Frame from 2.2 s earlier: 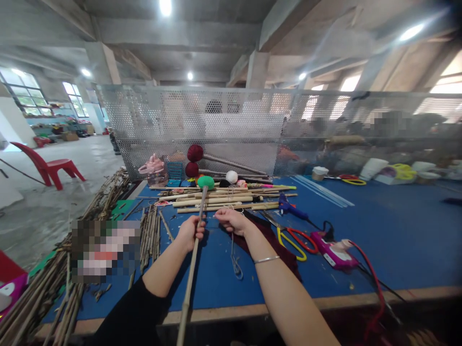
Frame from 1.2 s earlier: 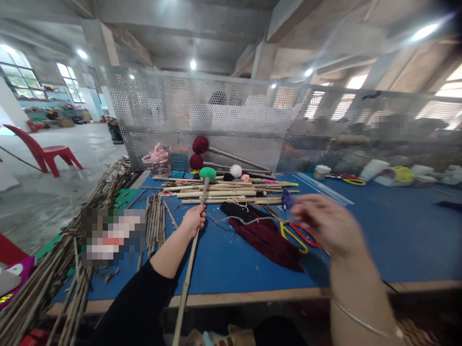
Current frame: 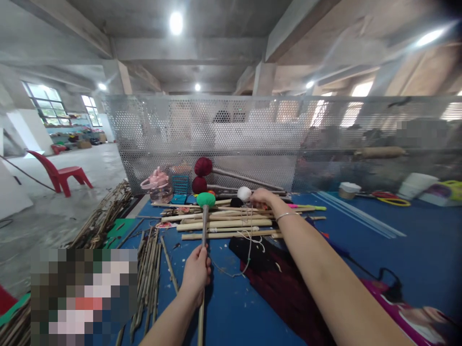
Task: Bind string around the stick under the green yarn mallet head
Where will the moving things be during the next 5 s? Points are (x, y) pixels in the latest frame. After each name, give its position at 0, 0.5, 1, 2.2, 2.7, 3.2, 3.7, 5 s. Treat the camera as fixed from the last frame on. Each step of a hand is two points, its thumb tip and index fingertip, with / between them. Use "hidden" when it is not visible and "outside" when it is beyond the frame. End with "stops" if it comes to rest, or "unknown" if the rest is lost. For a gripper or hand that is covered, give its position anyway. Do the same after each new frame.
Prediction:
bamboo mallet with green yarn head: (203, 261) (203, 263) (202, 266) (193, 294) (192, 297) (190, 300) (195, 302) (195, 302)
length of grey string: (248, 258) (246, 257) (243, 261) (227, 298) stops
tangled bundle of grey yarn: hidden hidden (262, 192) (321, 209) (257, 238) (245, 243) (245, 258) (248, 257)
left hand: (207, 244)/(209, 245) (208, 243)/(209, 245) (206, 244)/(208, 246) (201, 245)/(205, 246) (200, 247)/(198, 241) (204, 244)/(199, 241) (236, 255)/(234, 246) (235, 275)/(243, 273)
right hand: (249, 201)/(253, 203) (247, 200)/(249, 202) (257, 189)/(259, 191) (288, 227)/(288, 209) (256, 248)/(255, 233) (253, 246)/(250, 239) (250, 265)/(246, 251) (264, 254)/(264, 255)

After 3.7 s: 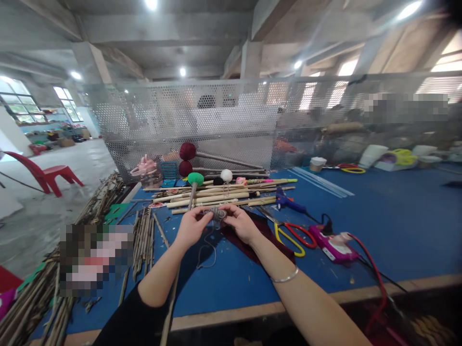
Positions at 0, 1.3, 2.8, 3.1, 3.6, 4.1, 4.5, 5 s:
tangled bundle of grey yarn: (219, 214) (219, 211) (178, 201) (203, 221) (168, 200) (186, 202) (197, 206) (187, 201)
left hand: (211, 213)/(211, 208) (209, 225)/(216, 223) unknown
right hand: (222, 218)/(220, 210) (230, 207)/(232, 209) (274, 194)/(273, 196) (211, 224)/(213, 231) (274, 190)/(278, 203) (243, 194)/(247, 190) (206, 227)/(209, 228) (215, 214)/(222, 223)

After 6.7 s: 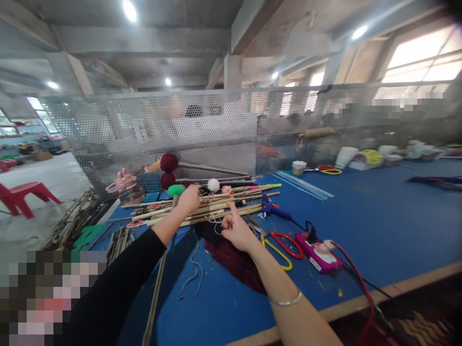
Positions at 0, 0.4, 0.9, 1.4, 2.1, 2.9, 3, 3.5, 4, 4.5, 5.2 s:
length of grey string: (195, 264) (195, 264) (192, 277) (195, 281) (188, 275) (189, 278) (188, 272) (189, 276) (189, 277) (195, 274) (195, 275)
left hand: (196, 196)/(200, 188) (176, 263)/(176, 254) (171, 302)/(180, 310) (169, 292)/(174, 287) (174, 315)/(186, 304) (177, 305)/(187, 296) (175, 307)/(184, 290) (174, 310)/(185, 297) (175, 314)/(187, 300) (183, 324)/(195, 318) (183, 319)/(191, 317)
right hand: (225, 233)/(224, 203) (216, 245)/(210, 237) (189, 290)/(187, 293) (192, 342)/outside (183, 311)/(183, 287) (184, 313)/(183, 302) (184, 303)/(179, 300) (177, 318)/(173, 330) (176, 335)/(172, 314) (185, 316)/(186, 320) (187, 320)/(185, 327)

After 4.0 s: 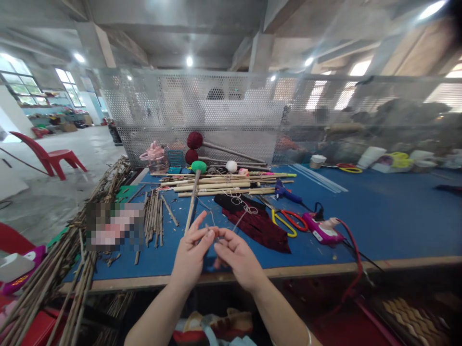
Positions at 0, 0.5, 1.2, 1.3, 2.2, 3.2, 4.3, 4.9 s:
length of grey string: (214, 224) (218, 223) (218, 224) (219, 223) (214, 227) (216, 226) (219, 230) (221, 231)
left hand: (214, 233)/(219, 230) (217, 241)/(223, 243) (217, 238)/(221, 241) (216, 240)/(221, 251) (210, 230)/(213, 236) (218, 238)/(219, 241) (220, 247)/(222, 247) (211, 235)/(212, 240)
right hand: (214, 244)/(209, 235) (220, 236)/(218, 242) (220, 239)/(217, 245) (220, 241)/(215, 238) (218, 236)/(211, 234) (221, 238)/(215, 239) (224, 241)/(222, 247) (229, 240)/(230, 233)

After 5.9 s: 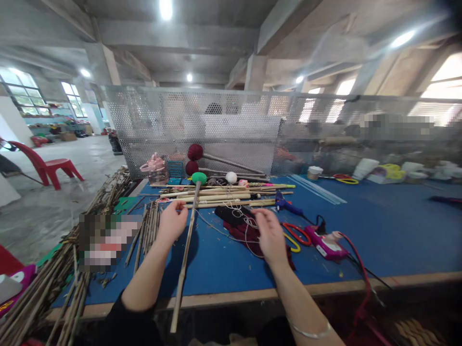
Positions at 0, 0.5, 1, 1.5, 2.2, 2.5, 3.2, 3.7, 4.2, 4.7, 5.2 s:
bamboo mallet with green yarn head: (187, 246) (195, 229) (211, 228) (212, 214) (209, 222) (205, 221) (204, 219) (206, 221) (206, 219) (205, 217) (201, 224)
length of grey string: (224, 234) (203, 205) (236, 210) (218, 204) (230, 230) (215, 208) (215, 207) (215, 211) (226, 230) (224, 226) (231, 236)
left hand: (189, 210)/(185, 205) (198, 209)/(197, 212) (211, 203)/(211, 206) (212, 205)/(209, 196) (219, 214)/(212, 216) (215, 208)/(214, 208) (210, 204)/(206, 207) (215, 207)/(210, 208) (210, 203)/(212, 205) (211, 204)/(210, 206) (209, 209)/(210, 210)
right hand: (257, 213)/(254, 210) (201, 205)/(203, 213) (204, 217)/(212, 224) (219, 202)/(223, 212) (216, 203)/(213, 209) (214, 208)/(216, 210) (215, 206)/(217, 209) (215, 210)/(215, 213) (216, 203)/(217, 206) (214, 204)/(215, 207) (211, 209)/(210, 214)

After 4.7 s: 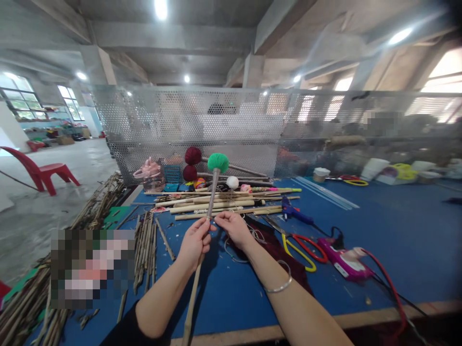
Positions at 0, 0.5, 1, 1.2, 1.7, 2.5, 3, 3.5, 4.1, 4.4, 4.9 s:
bamboo mallet with green yarn head: (204, 242) (200, 248) (197, 248) (199, 249) (207, 252) (204, 263) (210, 256) (211, 241) (210, 240) (212, 244) (211, 237)
length of grey string: (227, 245) (235, 255) (226, 249) (230, 252) (229, 255) (230, 257) (232, 260) (235, 257) (237, 252) (236, 254) (240, 249)
left hand: (211, 220)/(210, 220) (209, 224)/(210, 224) (200, 221)/(203, 220) (202, 220)/(204, 226) (211, 223)/(214, 224) (213, 224)/(217, 236) (217, 229)/(216, 240) (214, 226)/(217, 237) (214, 230)/(215, 235) (218, 234)/(215, 235) (217, 226)/(218, 231)
right hand: (214, 219)/(216, 221) (212, 223)/(210, 228) (212, 220)/(209, 221) (210, 222)/(212, 224) (214, 220)/(213, 222) (213, 226)/(210, 226) (209, 225)/(206, 228) (212, 221)/(213, 224) (211, 221)/(210, 226) (210, 223)/(208, 227) (214, 216)/(212, 221)

